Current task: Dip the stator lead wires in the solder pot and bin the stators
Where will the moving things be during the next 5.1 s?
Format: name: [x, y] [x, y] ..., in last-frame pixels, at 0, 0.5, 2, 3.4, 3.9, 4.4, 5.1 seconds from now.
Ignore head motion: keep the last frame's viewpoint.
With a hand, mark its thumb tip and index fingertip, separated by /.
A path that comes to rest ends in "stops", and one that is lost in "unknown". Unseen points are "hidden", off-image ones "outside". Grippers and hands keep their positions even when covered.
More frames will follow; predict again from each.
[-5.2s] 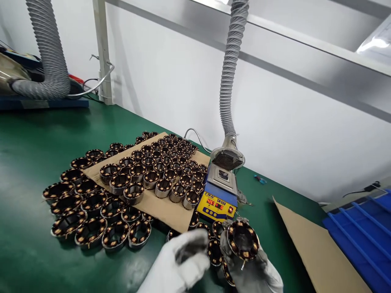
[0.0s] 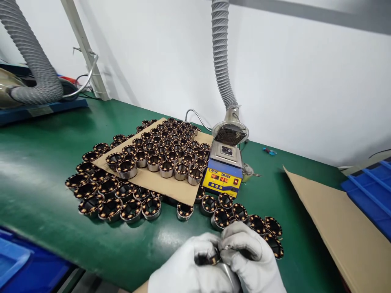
copper-wound ring stator: [219, 265] [216, 252] [217, 249] [218, 253] [228, 256] [225, 256] [229, 257]
left hand: [231, 276]/[226, 269] [224, 262]/[221, 253] [220, 224]/[228, 222] [215, 216]/[215, 203] [220, 228]/[218, 222] [211, 208]/[211, 207] [219, 232]/[218, 220]
right hand: [218, 252]/[221, 255] [231, 257]/[219, 227] [225, 240]/[216, 231] [200, 253]/[223, 236] [206, 253]/[232, 238] [202, 254]/[229, 238] [205, 254]/[230, 237]

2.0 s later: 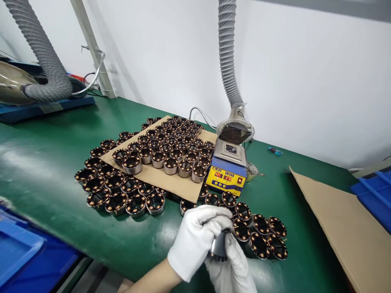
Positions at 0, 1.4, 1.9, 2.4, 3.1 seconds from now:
copper-wound ring stator: [220, 245] [219, 250] [228, 252] stops
left hand: [224, 221]/[231, 219] [219, 213]/[219, 200] [224, 225]/[222, 218] [215, 205]/[214, 203] [222, 229]/[222, 217]
right hand: [228, 236]/[220, 228] [203, 248]/[226, 233] [208, 249]/[235, 236] [205, 250]/[232, 235] [208, 250]/[234, 234]

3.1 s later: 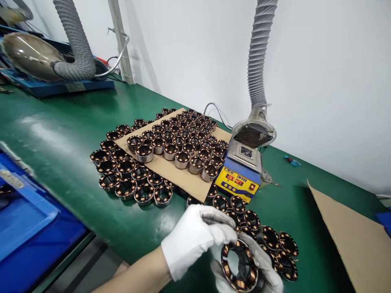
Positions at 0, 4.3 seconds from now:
copper-wound ring stator: [239, 265] [276, 205]
left hand: [235, 238]/[236, 225] [225, 243]/[226, 222]
right hand: [214, 256]/[244, 245] [263, 199]/[286, 184]

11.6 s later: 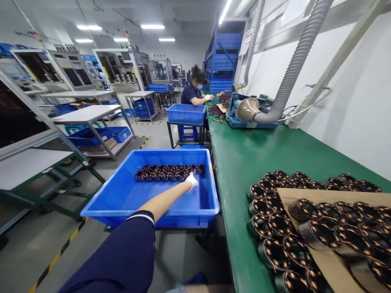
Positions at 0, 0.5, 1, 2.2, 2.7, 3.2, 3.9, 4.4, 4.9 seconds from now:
copper-wound ring stator: [318, 235] [269, 242] outside hidden hidden hidden hidden hidden hidden

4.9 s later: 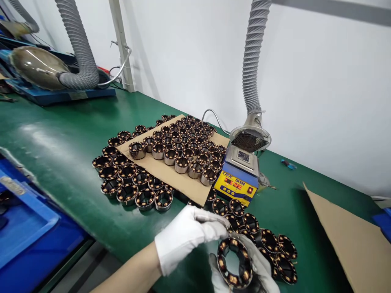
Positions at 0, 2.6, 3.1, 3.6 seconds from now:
copper-wound ring stator: [235, 262] [270, 146] [265, 176] [262, 198]
right hand: [219, 258]/[231, 238] [271, 138]/[273, 140] [249, 176]/[263, 163] [252, 197]/[266, 179]

